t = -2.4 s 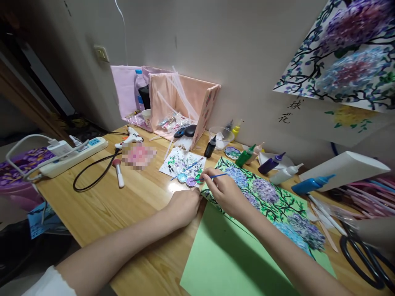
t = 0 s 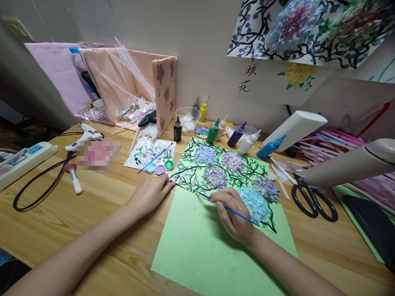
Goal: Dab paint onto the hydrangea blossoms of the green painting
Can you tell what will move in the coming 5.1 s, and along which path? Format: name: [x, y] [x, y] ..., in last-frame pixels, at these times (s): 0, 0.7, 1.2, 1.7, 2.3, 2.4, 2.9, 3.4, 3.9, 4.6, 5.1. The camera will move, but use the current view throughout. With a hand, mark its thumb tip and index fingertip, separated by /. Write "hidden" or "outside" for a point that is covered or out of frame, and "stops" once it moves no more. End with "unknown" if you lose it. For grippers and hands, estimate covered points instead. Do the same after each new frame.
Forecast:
thin blue paintbrush: [226, 208] [227, 208] [231, 207] [229, 207] [230, 209] [229, 207] [214, 192] [167, 156] [184, 157] [229, 215] [222, 213]
left hand: [174, 182]/[167, 188] [174, 183]/[166, 188] [174, 183]/[166, 188] [173, 183]/[167, 188] [173, 183]/[167, 188] [173, 182]/[167, 188] [158, 166]/[156, 184] [124, 157]/[133, 157] [142, 165]/[150, 169] [173, 184]/[171, 195] [174, 183]/[171, 194]
right hand: [219, 204]/[211, 203] [220, 204]/[211, 203] [221, 203]/[213, 202] [220, 204]/[211, 203] [222, 205]/[212, 204] [222, 204]/[212, 204] [207, 189]/[193, 182] [162, 155]/[162, 165] [177, 156]/[172, 164] [218, 205]/[212, 204] [212, 205]/[208, 205]

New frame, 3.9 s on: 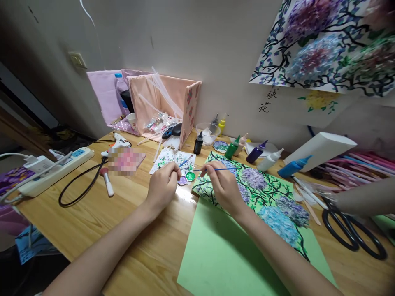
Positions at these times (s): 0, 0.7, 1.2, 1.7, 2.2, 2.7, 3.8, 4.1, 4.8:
thin blue paintbrush: [214, 169] [260, 232] [253, 229] [255, 229] [255, 230] [256, 226] [259, 228] [253, 210] [211, 176]
left hand: [173, 173]/[180, 178] [198, 195]/[195, 206] [198, 193]/[194, 205] [199, 193]/[193, 204] [198, 194]/[194, 205] [198, 194]/[194, 205] [198, 195]/[193, 205] [199, 196]/[194, 206] [197, 198]/[193, 205]
right hand: [209, 167]/[202, 174] [248, 220]/[241, 218] [241, 219]/[235, 219] [245, 218]/[237, 218] [247, 218]/[238, 218] [247, 217]/[239, 217] [249, 218]/[239, 217] [239, 203]/[230, 203] [201, 173]/[197, 180]

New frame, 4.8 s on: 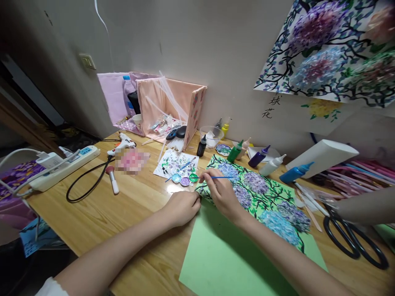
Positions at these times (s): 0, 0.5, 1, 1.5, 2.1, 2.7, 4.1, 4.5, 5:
thin blue paintbrush: [215, 178] [267, 221] [263, 223] [260, 221] [210, 182] [254, 213] [263, 232] stops
right hand: [205, 175]/[201, 181] [255, 213]/[249, 217] [250, 213]/[245, 216] [249, 213]/[243, 216] [202, 178]/[198, 186] [247, 209]/[239, 205] [252, 222]/[248, 224] stops

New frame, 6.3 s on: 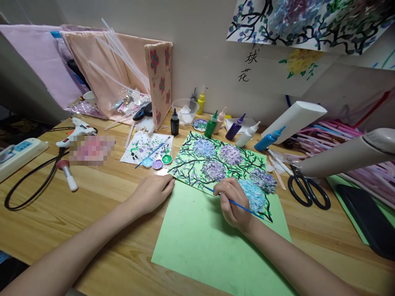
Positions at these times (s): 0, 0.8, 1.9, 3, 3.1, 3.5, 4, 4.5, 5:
thin blue paintbrush: [231, 201] [179, 166] [233, 216] [235, 209] [233, 206] [235, 209] [236, 208] [236, 209] [173, 167]
right hand: [222, 195]/[215, 198] [171, 164]/[167, 170] [221, 203]/[216, 203] [223, 198]/[217, 199] [223, 198]/[217, 199] [224, 200]/[217, 200] [224, 198]/[218, 200] [221, 197]/[212, 196] [161, 164]/[160, 172]

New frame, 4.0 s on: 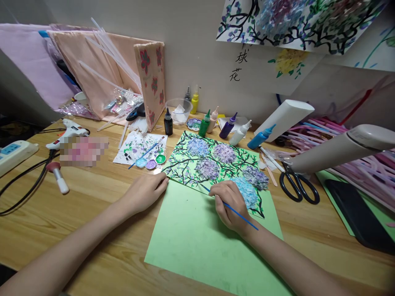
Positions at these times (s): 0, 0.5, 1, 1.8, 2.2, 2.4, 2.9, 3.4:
thin blue paintbrush: [227, 206] [226, 206] [165, 167] [233, 214] [226, 207] [230, 210] stops
right hand: [216, 196]/[209, 198] [212, 195]/[203, 194] [153, 164]/[151, 172] [219, 204]/[212, 205] stops

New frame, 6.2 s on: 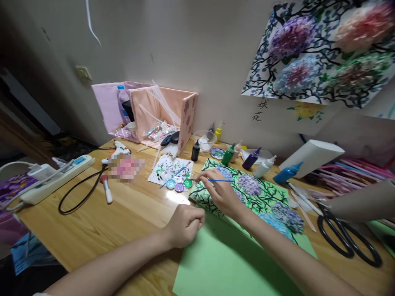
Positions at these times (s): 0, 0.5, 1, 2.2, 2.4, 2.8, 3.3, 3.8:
thin blue paintbrush: [212, 180] [274, 185] [366, 170] [255, 195] stops
left hand: [197, 223]/[196, 231] [195, 217]/[194, 224] [195, 209]/[193, 219] [194, 213]/[193, 220] stops
right hand: [204, 179]/[199, 184] [260, 182]/[257, 196] [334, 163]/[312, 177] [246, 187]/[247, 204] [245, 187]/[245, 204] stops

